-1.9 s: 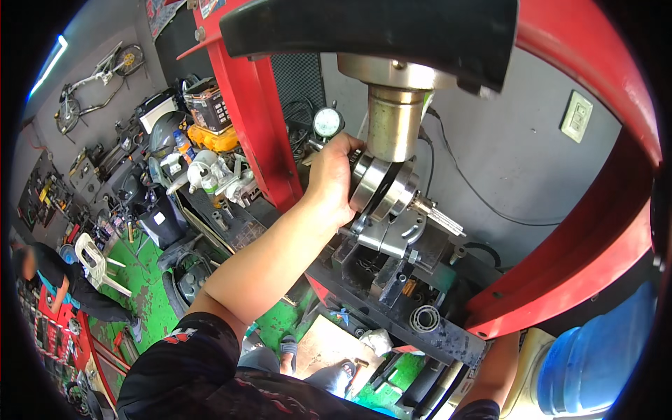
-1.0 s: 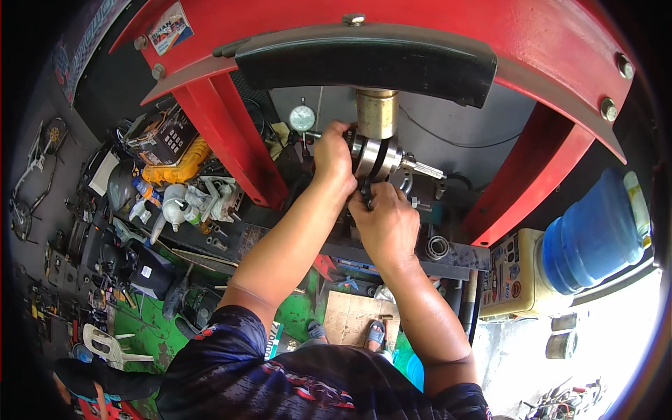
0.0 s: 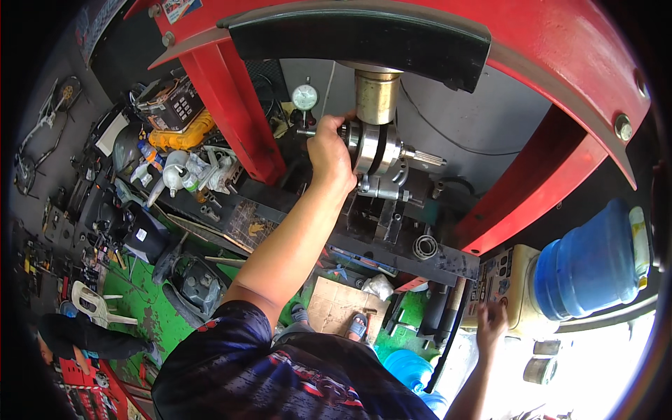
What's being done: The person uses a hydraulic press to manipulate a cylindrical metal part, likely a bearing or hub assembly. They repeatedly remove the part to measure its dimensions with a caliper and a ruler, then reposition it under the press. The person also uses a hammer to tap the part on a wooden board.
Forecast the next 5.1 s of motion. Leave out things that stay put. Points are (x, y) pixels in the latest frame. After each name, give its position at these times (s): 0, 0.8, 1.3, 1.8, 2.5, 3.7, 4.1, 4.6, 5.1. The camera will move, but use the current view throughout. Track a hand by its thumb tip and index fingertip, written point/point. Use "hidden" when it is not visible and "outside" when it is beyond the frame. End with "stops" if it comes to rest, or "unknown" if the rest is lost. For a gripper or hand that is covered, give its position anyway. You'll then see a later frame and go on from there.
black pump lever handle: (446, 352) (445, 365) (547, 306) (536, 316) (548, 307) (493, 348) (477, 352) (550, 310) (516, 337)
right hand: (482, 306)/(485, 310) (450, 338)/(471, 311) (563, 266)/(538, 275) (559, 282)/(527, 292) (565, 276)/(533, 278) (520, 303)/(487, 323) (504, 309)/(476, 331) (563, 272)/(534, 283) (545, 291)/(508, 308)

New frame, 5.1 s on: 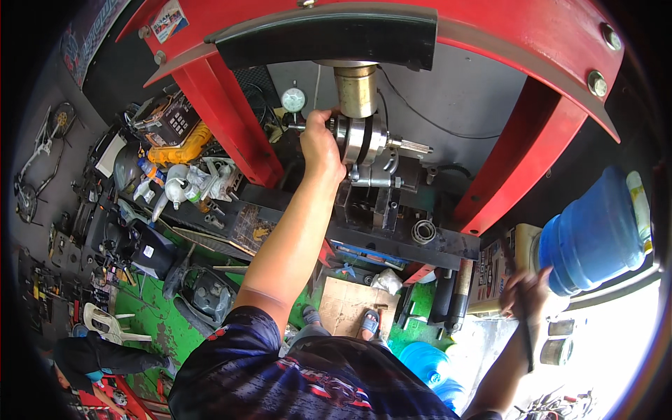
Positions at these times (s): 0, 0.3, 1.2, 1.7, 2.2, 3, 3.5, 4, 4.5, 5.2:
steel crankshaft with connecting rod: (361, 138) (362, 139) (360, 138) (358, 137) (357, 138) (354, 138) (346, 144) stops
black pump lever handle: (522, 310) (521, 312) (501, 324) (467, 331) (517, 307) (457, 337) (456, 329) hidden hidden hidden
left hand: (323, 110)/(340, 109) (322, 110)/(340, 107) (362, 139)/(319, 117) (367, 135)/(321, 119) (368, 134)/(324, 119) (364, 135)/(325, 121) (315, 113)/(329, 115) (320, 115)/(338, 114) stops
right hand: (549, 266)/(515, 286) (533, 274)/(514, 287) (496, 287)/(497, 296) (466, 299)/(465, 313) (512, 269)/(511, 275) (454, 309)/(451, 307) (453, 317)/(456, 309) (480, 162)/(482, 173) (491, 165)/(490, 175) (517, 202)/(512, 211)

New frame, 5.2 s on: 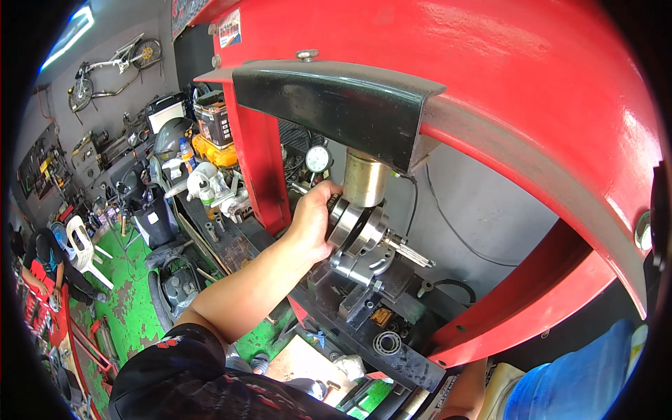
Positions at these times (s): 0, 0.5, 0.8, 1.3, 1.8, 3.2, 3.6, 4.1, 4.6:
steel crankshaft with connecting rod: (356, 227) (357, 228) (354, 239) (259, 268) (175, 244) (130, 217) stops
metal try square ruler: hidden hidden hidden hidden hidden (238, 201) (202, 144) (134, 182) (130, 185)
left hand: (340, 185)/(357, 193) (337, 187)/(354, 195) (329, 199)/(353, 198) (221, 225)/(264, 218) (150, 227)/(168, 213) (118, 208)/(134, 206) (121, 203)/(136, 201) stops
right hand: (511, 340)/(503, 347) (502, 335)/(496, 341) (498, 333)/(493, 340) (499, 328)/(494, 335) (506, 319)/(502, 327) (242, 206)/(245, 196) (201, 133)/(214, 127) (135, 164)/(142, 159) (130, 170)/(138, 162)

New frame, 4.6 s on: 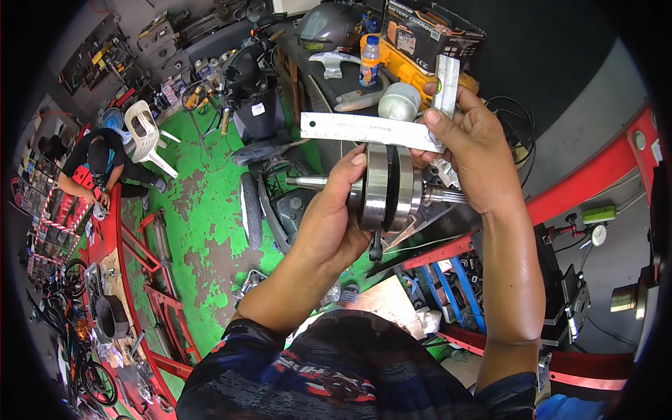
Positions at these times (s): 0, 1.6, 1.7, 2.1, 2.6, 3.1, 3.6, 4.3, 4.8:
steel crankshaft with connecting rod: (388, 188) (393, 142) (391, 145) (402, 146) (390, 141) (390, 135) (384, 137) (385, 131) (351, 154)
metal try square ruler: (399, 130) (455, 101) (454, 97) (425, 87) (402, 78) (396, 73) (392, 79) (392, 80) (495, 74)
left hand: (349, 152)/(388, 151) (349, 101)/(397, 100) (350, 102)/(399, 103) (358, 97)/(404, 104) (351, 95)/(393, 103) (348, 91)/(394, 105) (348, 97)/(388, 109) (352, 94)/(387, 109) (325, 125)/(359, 132)
right hand: (426, 110)/(422, 92) (475, 96)/(484, 101) (484, 90)/(491, 95) (464, 71)/(460, 53) (442, 62)/(440, 50) (432, 59)/(430, 51) (423, 65)/(422, 58) (420, 69)/(420, 64) (502, 80)/(509, 80)

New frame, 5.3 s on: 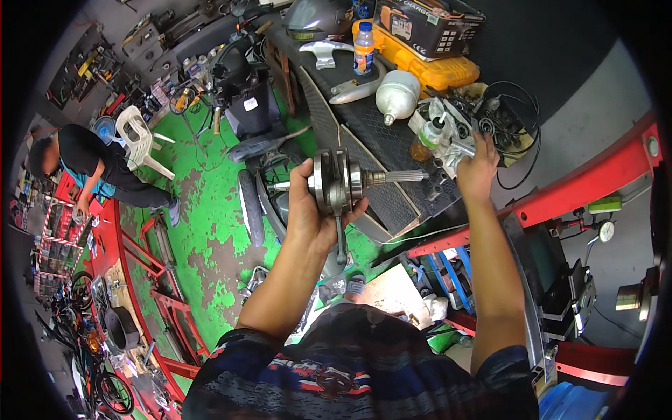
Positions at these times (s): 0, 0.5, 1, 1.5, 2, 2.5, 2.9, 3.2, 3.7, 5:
steel crankshaft with connecting rod: (336, 182) (433, 186) (523, 332) (539, 411) outside outside outside outside outside (537, 387)
steel bearing separator: (583, 297) (583, 297) (583, 297) (584, 313) (581, 314) (488, 194) (493, 131) hidden hidden hidden
left hand: (307, 161)/(341, 161) (408, 149)/(437, 167) (542, 294)/(520, 333) (566, 329)/(603, 294) (565, 320)/(597, 302) (482, 225)/(499, 172) (499, 145)/(497, 109) (567, 130)/(566, 118) (558, 306)/(576, 287) (455, 96)/(455, 65)
right hand: (469, 159)/(473, 139) (407, 256)/(409, 235) (519, 365)/(519, 350) outside outside outside outside outside outside (569, 418)/(556, 415)

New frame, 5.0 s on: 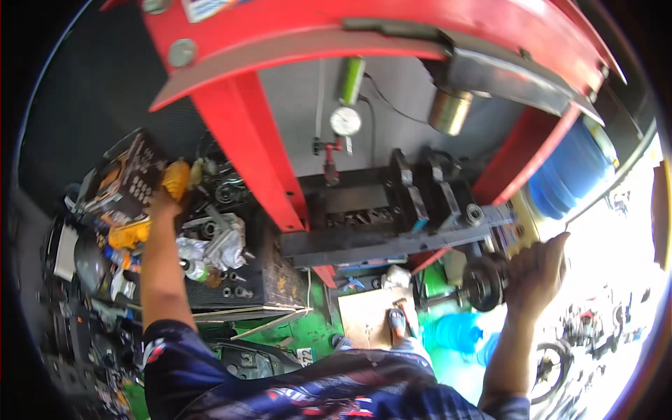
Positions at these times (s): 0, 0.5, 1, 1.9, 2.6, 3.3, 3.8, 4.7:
steel crankshaft with connecting rod: (486, 281) (441, 175) (422, 172) (428, 171) (423, 170) (421, 171) (425, 172) (427, 171)
left hand: (184, 208)/(161, 190) (155, 282)/(140, 266) (261, 387)/(253, 382) (291, 387)/(288, 389) (331, 318)/(319, 302) (353, 185)/(341, 182) stops
right hand: (563, 236)/(544, 259) (504, 134)/(473, 159) (459, 136)/(445, 155) (445, 165)/(445, 145) (438, 166)/(437, 149) (438, 165)/(438, 148) (440, 165)/(442, 148) (444, 165)/(446, 148)

